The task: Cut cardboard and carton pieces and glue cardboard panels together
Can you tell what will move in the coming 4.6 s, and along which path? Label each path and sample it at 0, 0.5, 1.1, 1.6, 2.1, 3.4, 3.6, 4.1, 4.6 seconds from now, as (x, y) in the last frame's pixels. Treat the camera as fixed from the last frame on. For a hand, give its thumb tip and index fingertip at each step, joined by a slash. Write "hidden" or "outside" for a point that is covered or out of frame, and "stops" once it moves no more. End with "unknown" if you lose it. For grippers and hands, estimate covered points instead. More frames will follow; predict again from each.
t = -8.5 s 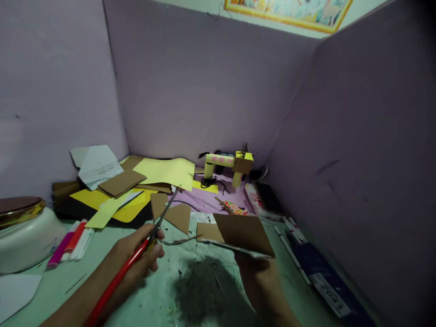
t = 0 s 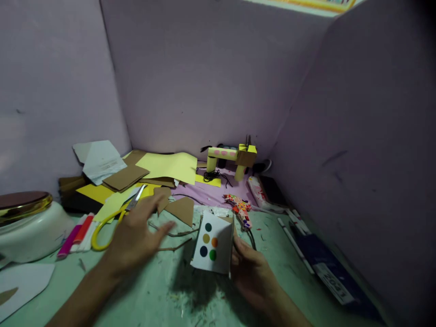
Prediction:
folded printed carton piece with colored dots: (213, 243) (215, 259) (209, 265) (211, 267) (206, 266) (218, 251) (215, 259) (211, 260) (211, 251)
left hand: (167, 221)/(162, 196) (198, 286)/(211, 229) (198, 257)/(204, 225) (198, 262)/(191, 252) (200, 250)/(200, 235) (224, 264)/(223, 273) (218, 248)/(212, 261) (210, 234)/(204, 243) (208, 230)/(205, 235)
right hand: (234, 236)/(222, 232) (204, 286)/(227, 221) (219, 266)/(220, 227) (212, 277)/(210, 228) (207, 271)/(204, 251) (235, 227)/(229, 242) (231, 230)/(228, 248) (230, 230)/(224, 249) unknown

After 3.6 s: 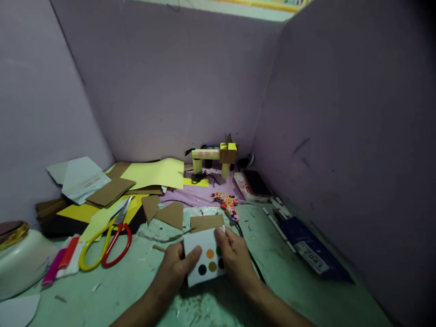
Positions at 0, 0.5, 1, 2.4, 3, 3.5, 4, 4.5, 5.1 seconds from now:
folded printed carton piece with colored dots: (204, 256) (200, 258) (199, 250) (188, 249) (187, 249) (186, 244) (179, 246) (188, 246) (202, 244)
left hand: (205, 245)/(202, 258) (196, 234)/(193, 243) (193, 230)/(194, 236) (162, 253)/(183, 222) (163, 255)/(182, 220) (147, 253)/(175, 213) (135, 243)/(167, 210) (147, 255)/(167, 204) (179, 265)/(200, 250)

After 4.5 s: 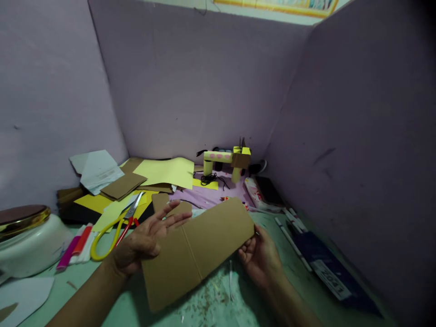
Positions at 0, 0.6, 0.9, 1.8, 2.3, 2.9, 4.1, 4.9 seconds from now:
folded printed carton piece with colored dots: (198, 250) (212, 249) (222, 252) (214, 256) (212, 269) (215, 270) (216, 242) (231, 240)
left hand: (157, 254)/(179, 204) (190, 269)/(210, 256) (210, 286)/(224, 276) (212, 272)/(221, 260) (214, 278)/(221, 262) (212, 265)/(218, 259) (209, 261)/(204, 244) (155, 216)/(153, 211)
right hand: (249, 225)/(242, 226) (246, 215)/(226, 221) unknown

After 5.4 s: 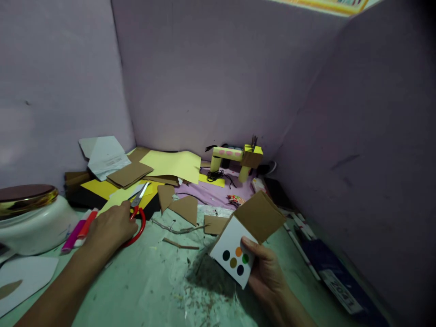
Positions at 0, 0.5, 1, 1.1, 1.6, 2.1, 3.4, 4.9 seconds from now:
scissors with red and yellow handles: (133, 208) (133, 203) (198, 244) (202, 246) (199, 249) (190, 231) (190, 242) (184, 237)
folded printed carton piece with colored dots: (244, 240) (244, 239) (233, 248) (233, 250) (248, 240) (231, 233) (210, 277) (223, 306)
left hand: (134, 216)/(131, 211) (154, 204)/(146, 197) (214, 260)/(207, 233) (216, 260)/(212, 236) (207, 253)/(212, 240) (204, 233)/(203, 228) (204, 251)/(207, 241) (202, 252)/(196, 235)
right hand: (241, 240)/(236, 227) (242, 241)/(238, 225) (229, 250)/(221, 234) (229, 247)/(221, 238) (247, 234)/(243, 226) (260, 226)/(231, 225) (221, 272)/(231, 270) (231, 311)/(228, 283)

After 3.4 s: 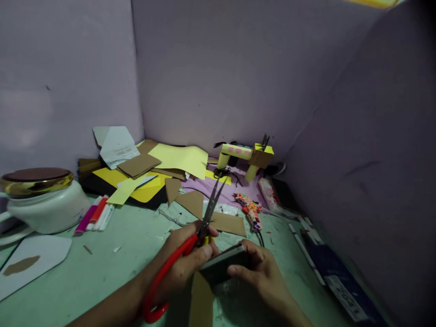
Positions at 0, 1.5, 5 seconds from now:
scissors with red and yellow handles: (202, 234) (195, 228) (180, 233)
folded printed carton piece with colored dots: (217, 271) (228, 299) (218, 217)
left hand: (213, 244)/(215, 236) (211, 246)/(205, 229) (194, 226)/(187, 220)
right hand: (228, 267)/(237, 266) (237, 305)/(234, 278) (219, 280)/(218, 236)

